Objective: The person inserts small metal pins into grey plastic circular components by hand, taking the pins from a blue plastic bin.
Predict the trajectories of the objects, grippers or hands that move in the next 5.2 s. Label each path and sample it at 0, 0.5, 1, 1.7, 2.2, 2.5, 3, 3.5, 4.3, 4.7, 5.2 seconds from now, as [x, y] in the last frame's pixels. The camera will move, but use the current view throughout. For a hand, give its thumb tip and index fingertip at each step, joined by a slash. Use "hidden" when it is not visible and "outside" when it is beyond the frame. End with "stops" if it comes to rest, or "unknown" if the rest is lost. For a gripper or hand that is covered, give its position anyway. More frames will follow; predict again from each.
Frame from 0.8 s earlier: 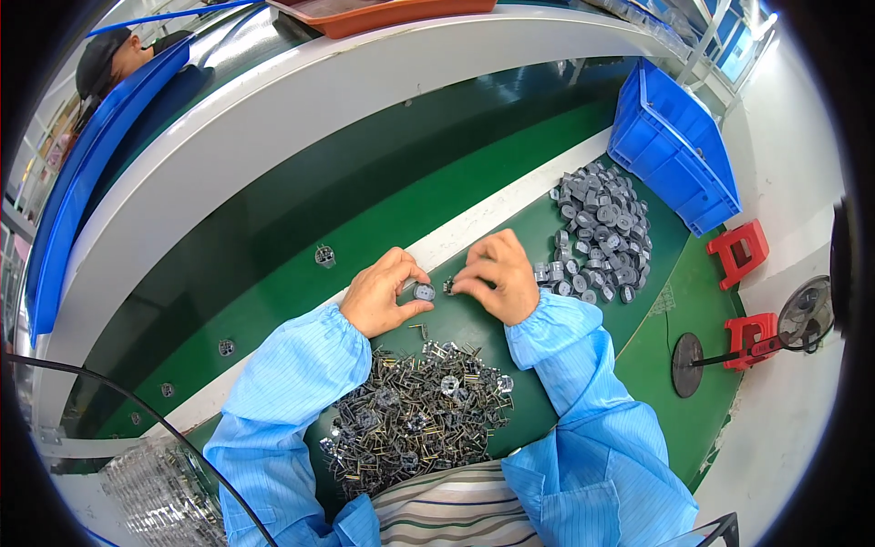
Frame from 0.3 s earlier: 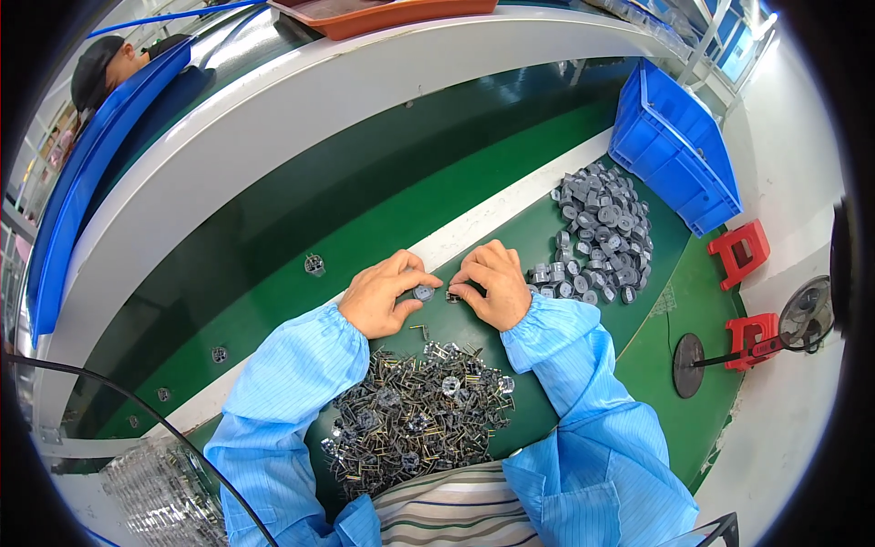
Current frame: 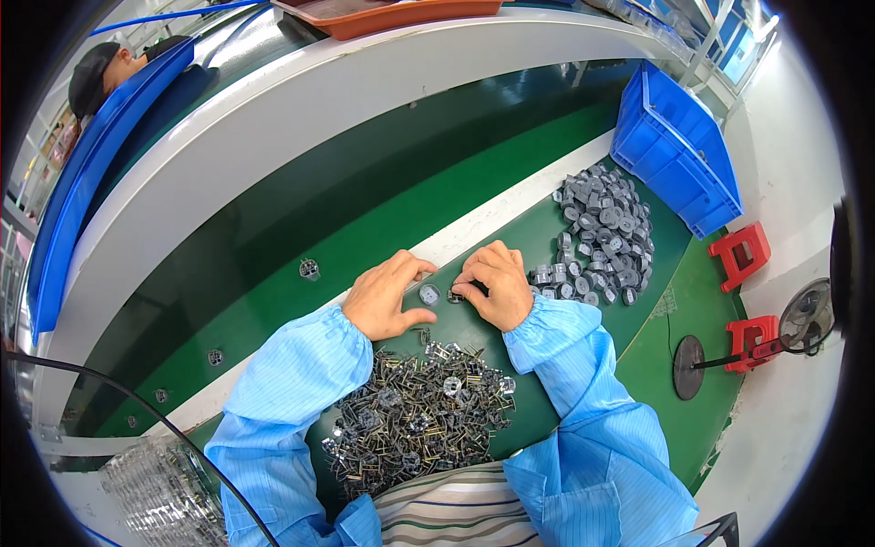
grey round plastic cap: [428, 295] [431, 298] [416, 274] [346, 257] stops
metal pin insert: [454, 295] [430, 296] [416, 271] [346, 255] stops
grey round plastic cap: hidden hidden hidden hidden [448, 279] [448, 279] [429, 293] [431, 299] [441, 308] stops
grey round plastic cap: hidden hidden hidden [427, 291] [428, 280] [425, 287] [419, 293] [412, 298] [421, 306] stops
metal pin insert: hidden hidden hidden hidden hidden hidden [465, 278] [450, 288] [462, 290] [441, 309] [436, 310]
left hand: [431, 311]/[429, 283] [432, 312]/[425, 288] [418, 287]/[410, 268] [438, 307]/[434, 282] [429, 296]/[427, 284] [430, 299]/[431, 264] [430, 305]/[441, 276] [437, 319]/[432, 290] [444, 326]/[436, 299] [444, 328]/[432, 302] [444, 327]/[431, 306]
right hand: [457, 290]/[461, 287] [440, 292]/[444, 285] [506, 289]/[504, 262] [448, 308]/[446, 289] [468, 293]/[469, 283] [428, 351]/[426, 339] [472, 289]/[476, 285] [459, 294]/[454, 284] [465, 285]/[468, 280] [448, 303]/[453, 298] [445, 307]/[450, 302]

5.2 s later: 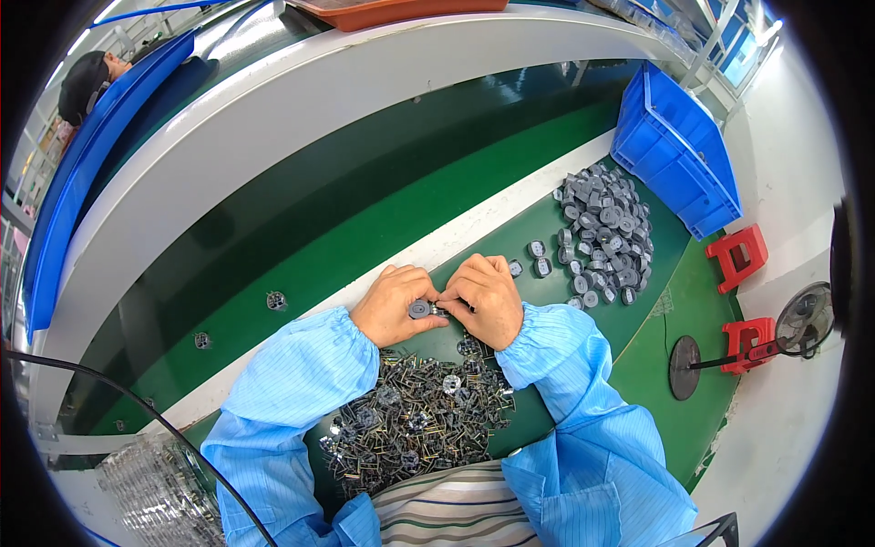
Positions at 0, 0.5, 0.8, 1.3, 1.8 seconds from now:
grey round plastic cap: [437, 310] [370, 240] [365, 241] [352, 248] [337, 255]
grey round plastic cap: [418, 309] [353, 245] [345, 247] hidden hidden
metal pin insert: [436, 308] [370, 237] [365, 239] [352, 245] [337, 253]
metal pin insert: hidden [478, 298] [474, 298] [467, 278] [461, 277]
left hand: [443, 325]/[430, 304] [378, 251]/[369, 233] [369, 252]/[360, 232] [403, 265]/[385, 258] [440, 304]/[431, 300]
right hand: [445, 304]/[450, 299] [484, 276]/[486, 273] [483, 300]/[485, 294] [473, 286]/[478, 285] [470, 281]/[472, 277]

